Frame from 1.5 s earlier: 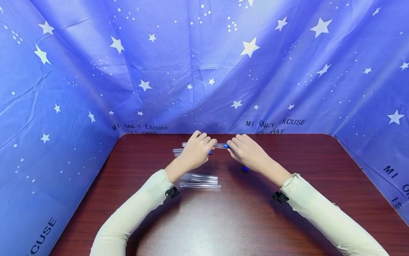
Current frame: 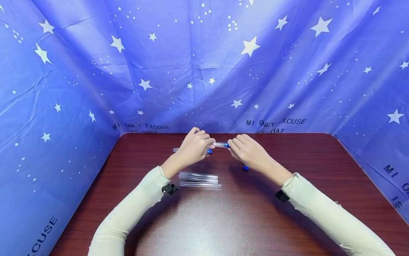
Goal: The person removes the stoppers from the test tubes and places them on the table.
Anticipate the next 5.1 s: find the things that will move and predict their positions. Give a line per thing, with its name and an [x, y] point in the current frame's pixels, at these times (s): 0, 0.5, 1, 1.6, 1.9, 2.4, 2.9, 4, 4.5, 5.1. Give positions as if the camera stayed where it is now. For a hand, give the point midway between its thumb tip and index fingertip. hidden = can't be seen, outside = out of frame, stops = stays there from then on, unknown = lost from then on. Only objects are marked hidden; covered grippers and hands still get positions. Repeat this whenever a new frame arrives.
right hand: [235, 144] [235, 146] [235, 149] [236, 151] [236, 152] [237, 151] [237, 151] [236, 145] [237, 147] [238, 150]

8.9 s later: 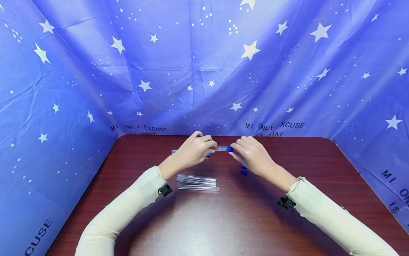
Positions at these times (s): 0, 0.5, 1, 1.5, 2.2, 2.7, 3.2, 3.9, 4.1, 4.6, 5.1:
clear test tube: [206, 148] [206, 148] [206, 149] [205, 150] [202, 159] [200, 164] [199, 168] [198, 170] [198, 171] stops
blue stopper: [229, 149] [229, 149] [230, 150] [231, 152] [236, 163] [239, 170] [242, 173] [244, 175] stops
left hand: [221, 149] [221, 149] [221, 150] [219, 151] [216, 161] [213, 166] [213, 170] [213, 172] [212, 173] stops
right hand: [236, 150] [235, 148] [237, 151] [238, 153] [245, 165] [247, 171] [251, 176] stops

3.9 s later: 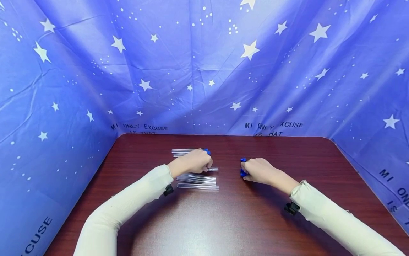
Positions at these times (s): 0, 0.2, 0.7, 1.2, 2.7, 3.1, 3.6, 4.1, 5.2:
left hand: [212, 171] [211, 172] [211, 172] [210, 173] [212, 173] [209, 158] [200, 155] stops
right hand: [253, 176] [252, 177] [252, 178] [251, 176] [252, 174] [250, 173] [236, 156] [230, 153] [224, 153]

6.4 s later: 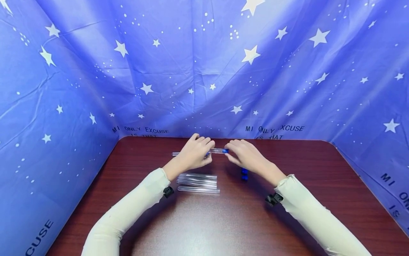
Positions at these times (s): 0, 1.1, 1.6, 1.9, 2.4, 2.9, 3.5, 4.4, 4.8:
blue stopper: [226, 151] [232, 158] [232, 158] [232, 157] [232, 156] [231, 155] [230, 155] [228, 152] [230, 149]
left hand: [215, 151] [224, 152] [225, 153] [225, 153] [223, 152] [222, 151] [219, 152] [217, 152] [219, 149]
right hand: [231, 153] [238, 163] [239, 163] [238, 161] [237, 161] [237, 159] [237, 158] [235, 154] [236, 151]

